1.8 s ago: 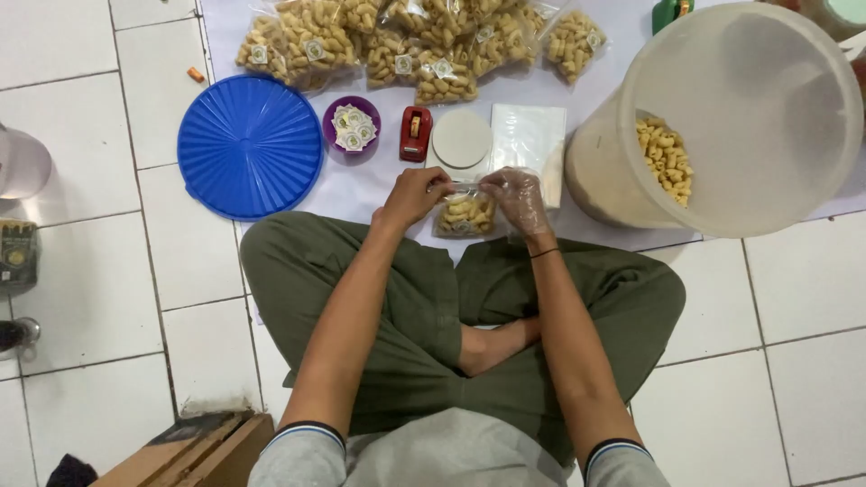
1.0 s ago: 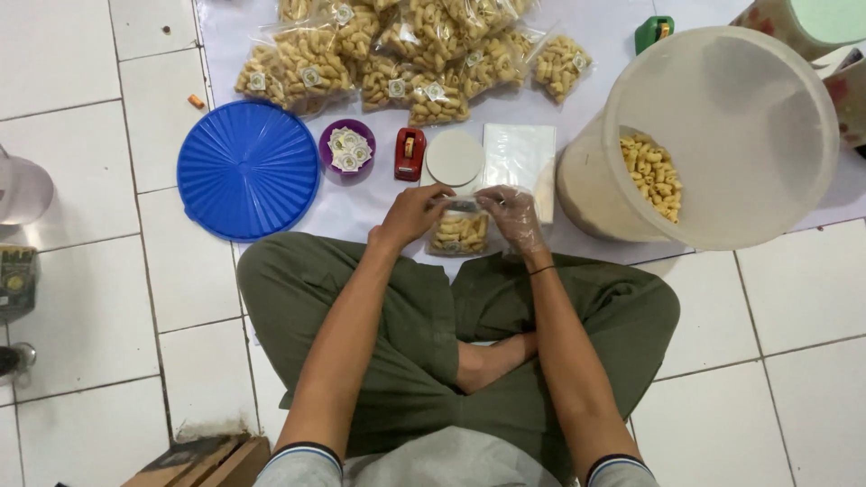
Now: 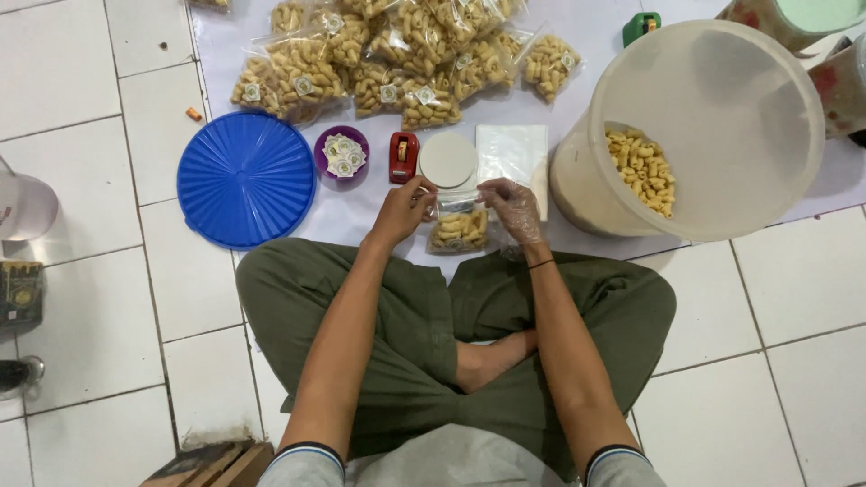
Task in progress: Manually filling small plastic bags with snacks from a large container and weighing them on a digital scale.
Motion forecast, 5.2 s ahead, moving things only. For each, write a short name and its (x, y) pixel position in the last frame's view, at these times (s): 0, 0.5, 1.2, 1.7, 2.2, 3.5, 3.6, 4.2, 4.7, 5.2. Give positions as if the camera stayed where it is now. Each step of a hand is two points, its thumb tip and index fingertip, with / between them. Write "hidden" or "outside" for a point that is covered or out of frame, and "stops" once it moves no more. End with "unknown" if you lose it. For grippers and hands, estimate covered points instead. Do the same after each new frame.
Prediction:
left hand: (432, 198)/(438, 191) (423, 203)/(433, 201) (432, 207)/(433, 200) (436, 210)/(436, 207) (454, 212)/(454, 204) (456, 209)/(451, 208) (454, 207)/(451, 206) (449, 211)/(448, 207) (383, 172)/(382, 164) (396, 161)/(395, 164)
right hand: (478, 193)/(479, 186) (487, 198)/(480, 193) (483, 196)/(479, 195) (484, 205)/(481, 198) (480, 205)/(479, 198) (467, 212)/(464, 210) (466, 215)/(462, 212) (474, 213)/(469, 214) (473, 210)/(469, 210) (470, 205)/(465, 206)

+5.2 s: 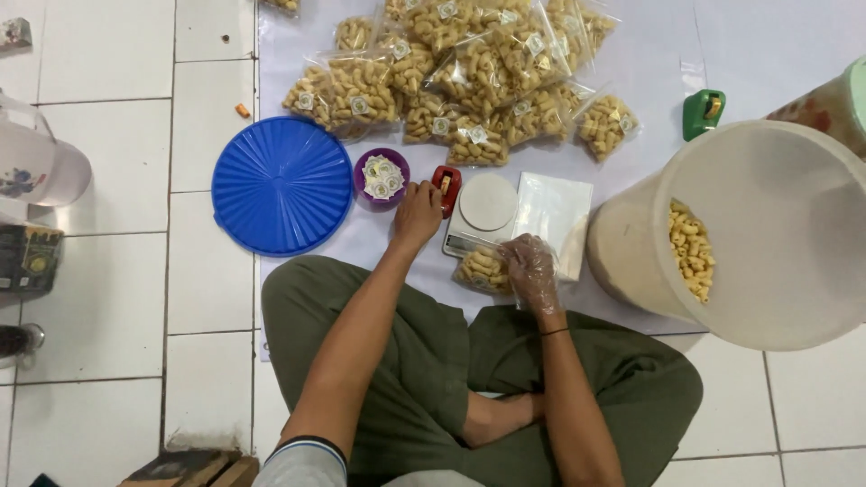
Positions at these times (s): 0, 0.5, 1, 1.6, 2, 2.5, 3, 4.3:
left hand: (437, 193)/(434, 195) (440, 196)/(436, 204) (440, 206)/(439, 210) (441, 213)/(437, 221) (440, 226)/(429, 232) (423, 220)/(421, 220) (436, 215)/(434, 215) (430, 215)/(431, 218)

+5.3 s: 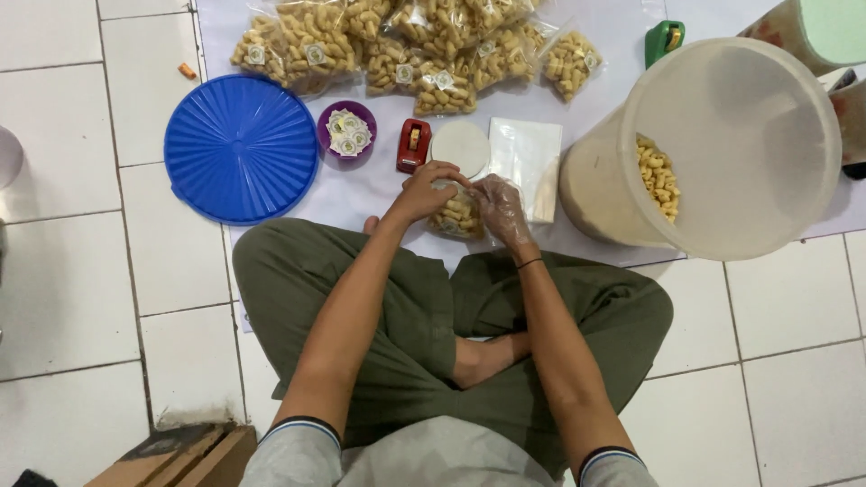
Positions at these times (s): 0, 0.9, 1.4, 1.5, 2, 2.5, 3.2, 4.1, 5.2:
small clear bag filled with snacks: (457, 211) (456, 213) (457, 213) (457, 213) (456, 213) (456, 214) (462, 211) (470, 204) (473, 185)
left hand: (455, 192)/(466, 185) (463, 193)/(466, 179) (465, 186)/(465, 181) (470, 183)/(470, 181) (470, 191)/(468, 183) (468, 193)/(467, 180) (464, 189)/(461, 187) (466, 199)/(462, 189) (476, 184)/(473, 151)
right hand: (470, 194)/(469, 192) (472, 196)/(469, 190) (473, 193)/(471, 188) (473, 192)/(472, 187) (473, 192)/(472, 187) (470, 194)/(469, 190) (477, 193)/(479, 193) (478, 186)/(479, 187) (511, 159)/(505, 163)

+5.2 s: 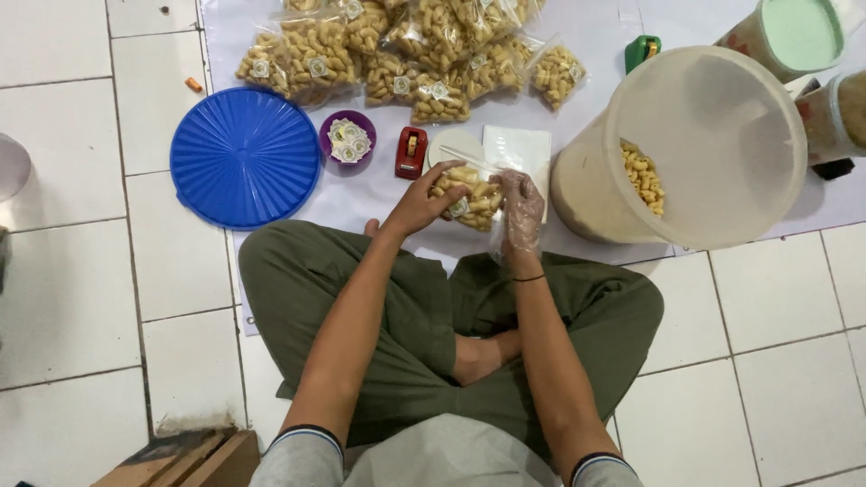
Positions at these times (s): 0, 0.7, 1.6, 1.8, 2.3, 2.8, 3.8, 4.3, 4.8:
small clear bag filled with snacks: (470, 195) (436, 175) outside stops
left hand: (473, 193)/(469, 163) (336, 126)/(347, 112) (341, 132)/(349, 124) (395, 150)/(396, 143) (492, 232)/(499, 222) (505, 235)/(516, 222) (510, 231)/(522, 232) (508, 229)/(505, 228) (519, 238)/(521, 238)
right hand: (505, 170)/(499, 173) (448, 182)/(458, 171) (457, 161)/(455, 150) (519, 188)/(522, 179) (562, 214)/(569, 207) (547, 233)/(549, 219) (530, 225)/(532, 225) stops

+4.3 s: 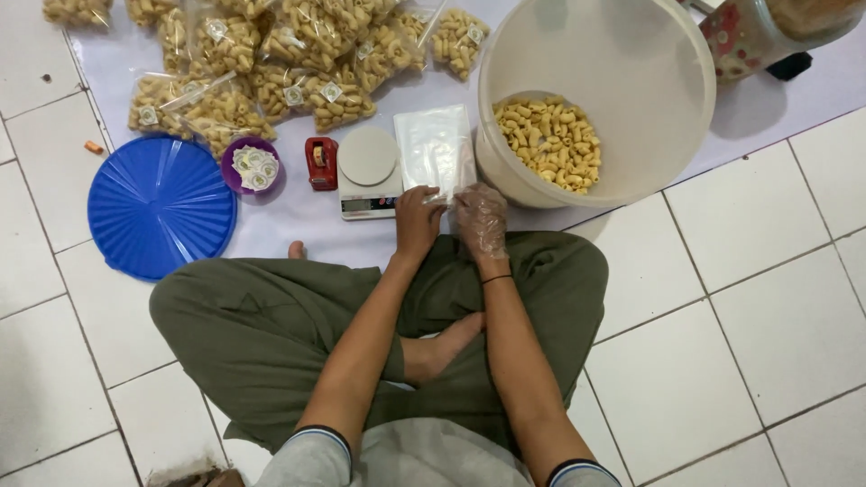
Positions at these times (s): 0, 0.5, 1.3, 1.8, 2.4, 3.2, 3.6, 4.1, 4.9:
empty clear plastic bag: (437, 156) (440, 158) (400, 198) (402, 237) (422, 255) (370, 147) (454, 111) (471, 123) (460, 165)
left hand: (446, 207)/(443, 207) (449, 214)/(451, 214) (372, 160)/(384, 162) (400, 201)/(396, 181) (440, 187)/(440, 173) (404, 147)/(385, 141) (516, 126)/(496, 120) (478, 139)/(477, 117) (453, 177)/(463, 164)
right hand: (455, 200)/(455, 196) (455, 197)/(456, 194) (470, 198)/(488, 160) (480, 168)/(491, 129) (467, 208)/(476, 181) (459, 179)/(460, 136) (503, 153)/(520, 134) (476, 182)/(522, 106) (478, 178)/(494, 129)

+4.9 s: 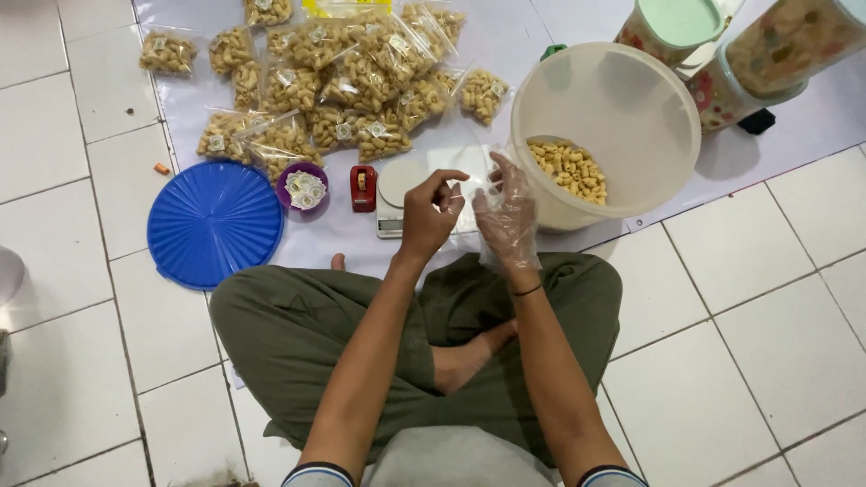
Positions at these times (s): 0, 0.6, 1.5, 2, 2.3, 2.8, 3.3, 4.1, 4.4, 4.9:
empty clear plastic bag: (467, 162) (470, 193) (587, 147) (555, 206) (565, 207) (549, 199) (543, 197) (540, 197) (539, 197) (546, 196)
large translucent snack container: (602, 134) (602, 134) (595, 164) (589, 171) (588, 183) (580, 173) (579, 177) (581, 174) (581, 178) (592, 184)
left hand: (457, 193)/(466, 181) (477, 219)/(473, 210) (545, 121)/(568, 106) (547, 167)/(543, 167) (542, 184)/(534, 183) (530, 185)/(534, 177) (528, 184)/(526, 181) (528, 174)/(535, 179) (523, 173)/(530, 169) (539, 180)/(549, 175)
right hand: (479, 194)/(491, 154) (496, 184)/(492, 175) (514, 236)/(518, 228) (536, 252)/(511, 235) (559, 239)/(606, 204) (543, 202)/(606, 177) (553, 209)/(607, 174) (538, 226)/(543, 207) (523, 230)/(524, 206) (532, 240)/(540, 223)

